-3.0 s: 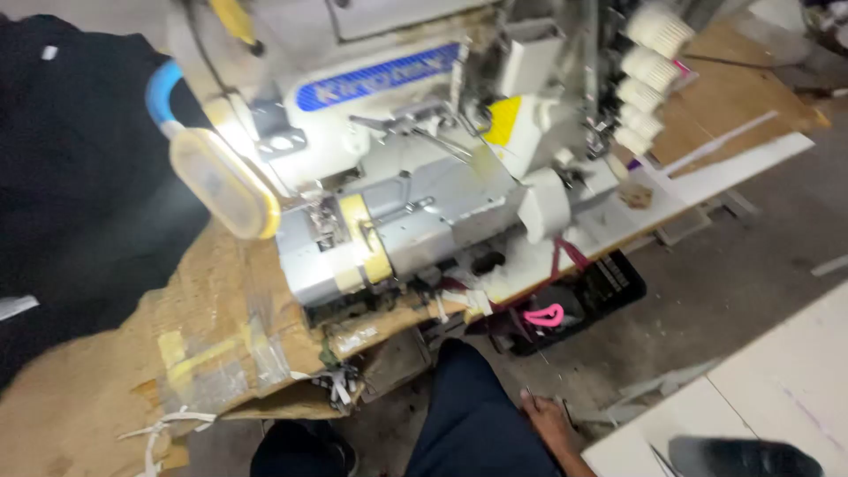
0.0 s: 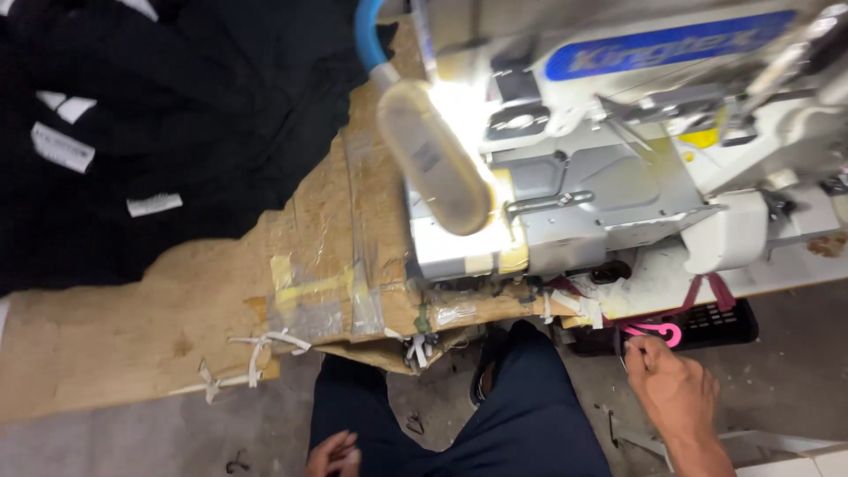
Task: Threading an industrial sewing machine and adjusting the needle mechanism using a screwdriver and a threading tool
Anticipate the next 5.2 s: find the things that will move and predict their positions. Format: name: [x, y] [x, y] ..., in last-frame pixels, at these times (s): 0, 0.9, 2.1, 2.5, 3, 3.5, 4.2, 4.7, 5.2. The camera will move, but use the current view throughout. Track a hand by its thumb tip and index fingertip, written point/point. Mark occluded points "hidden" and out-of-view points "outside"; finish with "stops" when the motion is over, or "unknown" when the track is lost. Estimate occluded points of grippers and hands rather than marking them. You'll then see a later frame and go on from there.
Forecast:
red-handled screwdriver: [623, 355] hidden [471, 247] [469, 246] [461, 246] [441, 252] [452, 252] [459, 252] [459, 255]

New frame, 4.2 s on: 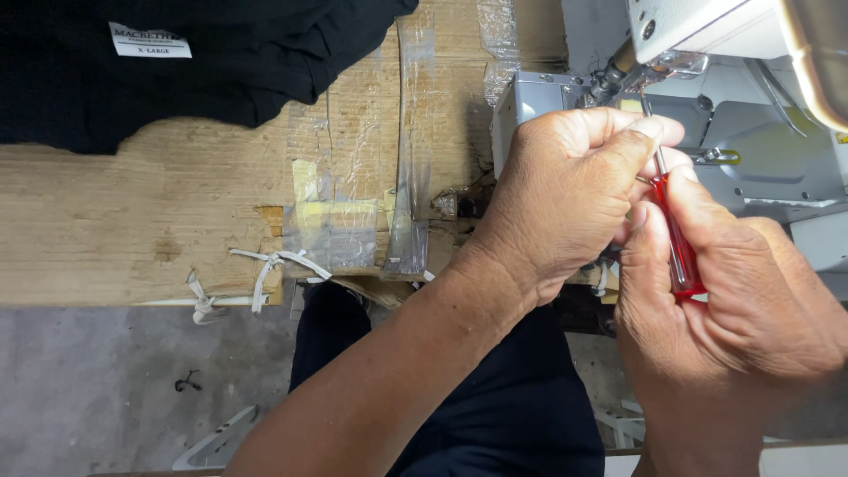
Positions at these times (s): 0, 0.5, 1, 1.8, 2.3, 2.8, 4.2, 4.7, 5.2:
red-handled screwdriver: [666, 188] [672, 190] [668, 195] [754, 129] [798, 157] [798, 157] [694, 199] [671, 190] [660, 191]
left hand: [642, 148]/[682, 138] [649, 140]/[678, 135] [632, 153]/[658, 152] [612, 114]/[609, 105] [605, 123]/[607, 116] [599, 120]/[595, 120] [636, 104]/[598, 116] [631, 99]/[598, 116] [624, 106]/[598, 116]
right hand: [656, 194]/[674, 158] [668, 220]/[702, 200] [661, 216]/[690, 193] [782, 142]/[779, 105] [624, 105]/[635, 100] [619, 99]/[628, 109] [701, 203]/[703, 196] [679, 185]/[680, 171] [667, 192]/[671, 176]

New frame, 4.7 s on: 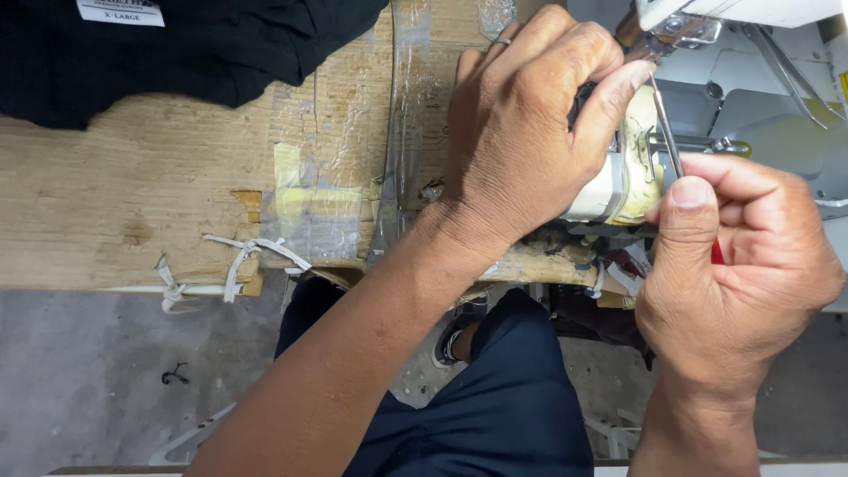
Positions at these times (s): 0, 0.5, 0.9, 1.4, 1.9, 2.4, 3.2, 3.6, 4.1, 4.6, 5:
red-handled screwdriver: [681, 178] [668, 178] [667, 174] [676, 175] [666, 170] [651, 174] [649, 111] [649, 110] [827, 158] [821, 140] outside
left hand: [640, 71]/[602, 91] [631, 80]/[602, 92] [627, 74]/[608, 89] [628, 71]/[610, 92] [624, 72]/[608, 90] [624, 70]/[609, 91] [619, 130]/[625, 133] [636, 128]/[649, 137] [598, 149]/[583, 108] [613, 118]/[612, 100] [639, 106]/[628, 82]
right hand: [690, 172]/[692, 157] [677, 180]/[681, 162] [677, 173]/[680, 156] [685, 173]/[689, 158] [675, 166]/[675, 151] [667, 161]/[627, 120] [662, 159]/[672, 106] [667, 136]/[657, 132] [785, 152]/[802, 103] [772, 119]/[793, 87] [678, 80]/[677, 70]

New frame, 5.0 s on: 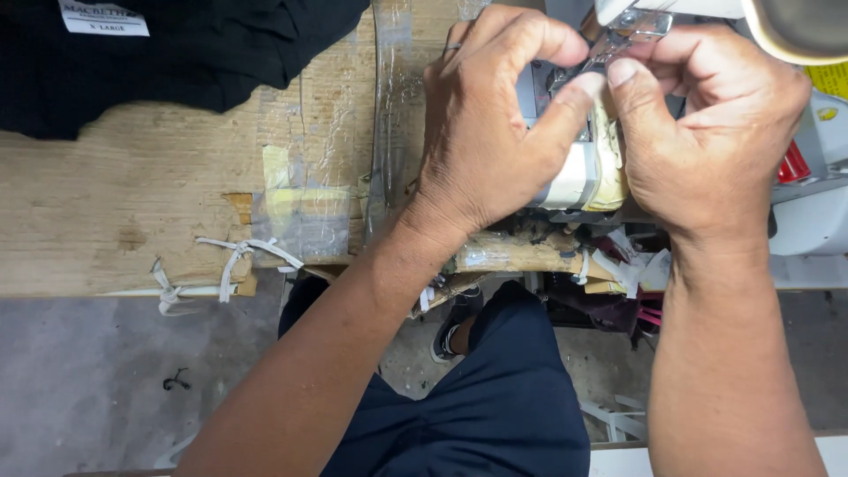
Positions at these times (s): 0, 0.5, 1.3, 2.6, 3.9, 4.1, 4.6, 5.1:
red-handled screwdriver: [790, 159] [790, 159] [790, 159] [748, 121] [755, 145] stops
left hand: [587, 83]/[576, 60] [586, 51]/[587, 59] [605, 55]/[592, 72] [577, 92]/[579, 73] [571, 96]/[564, 89] [564, 96]/[558, 90] [569, 92]/[565, 74] [556, 96]/[549, 87]
right hand: [630, 58]/[628, 49] [613, 71]/[605, 65] [754, 113]/[791, 85] [752, 139]/[757, 118] [600, 67]/[618, 79] [597, 68]/[614, 77] [589, 61]/[609, 67] [590, 69]/[599, 78]

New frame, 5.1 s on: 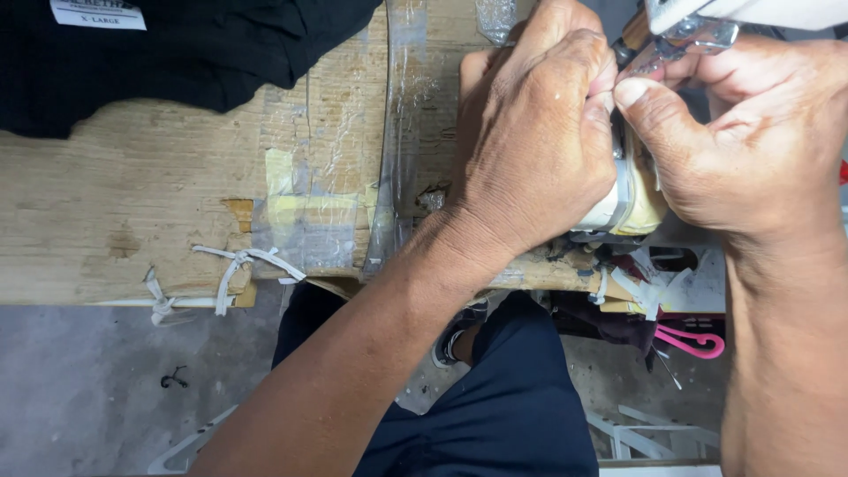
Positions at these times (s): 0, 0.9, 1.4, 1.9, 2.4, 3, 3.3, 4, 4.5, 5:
red-handled screwdriver: [843, 171] [843, 171] [843, 171] [843, 171] [843, 171] [843, 171] [824, 127] [748, 242] [712, 246] [727, 264]
left hand: [598, 102]/[592, 92] [604, 110]/[594, 94] [618, 101]/[615, 83] [611, 98]/[604, 93] [607, 108]/[601, 97] [619, 99]/[617, 62] [671, 51]/[649, 39] [626, 73]/[625, 47] [675, 129]/[659, 108] [685, 117]/[664, 125]
right hand: [630, 68]/[640, 79] [629, 63]/[646, 78] [632, 61]/[653, 62] [625, 61]/[633, 67] [628, 71]/[644, 83] [778, 92]/[810, 58] [763, 116]/[780, 87] [697, 210]/[706, 173] [693, 191]/[675, 155] [723, 209]/[673, 168]

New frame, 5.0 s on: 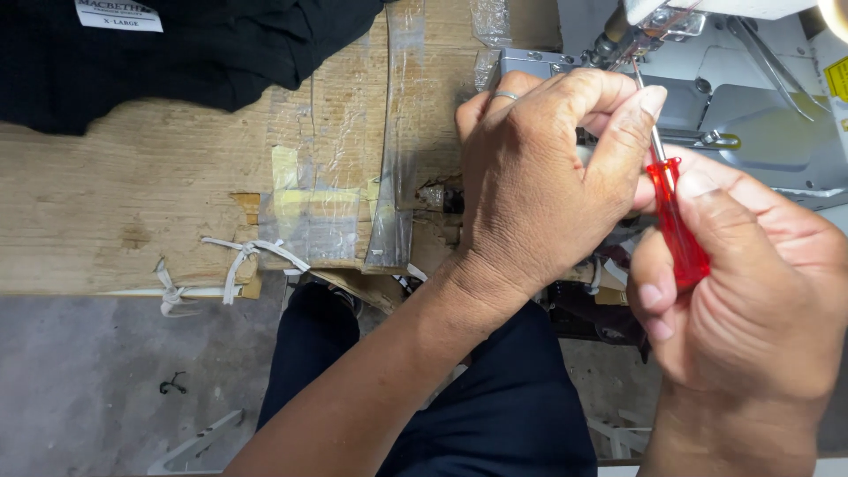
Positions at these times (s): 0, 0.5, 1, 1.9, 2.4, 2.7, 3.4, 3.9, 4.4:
red-handled screwdriver: [662, 172] [685, 170] [669, 171] [663, 145] [652, 158] [651, 156] [656, 157] [477, 219] [338, 108]
metal tweezers: [768, 66] [768, 66] [768, 66] [768, 66] [768, 66] [768, 66] [768, 66] [768, 66] [705, 64]
left hand: [652, 104]/[636, 114] [631, 111]/[653, 144] [636, 87]/[625, 149] [640, 113]/[646, 146] [657, 108]/[605, 183] [644, 109]/[599, 181] [650, 105]/[629, 171] [483, 113]/[486, 147] [344, 107]/[334, 101]
right hand: [688, 186]/[646, 155] [705, 157]/[662, 150] [695, 208]/[648, 152] [670, 196]/[689, 167] [646, 200]/[658, 181] [632, 229]/[687, 187] [648, 217]/[687, 190] [766, 220]/[782, 180] [766, 6]/[780, 4]

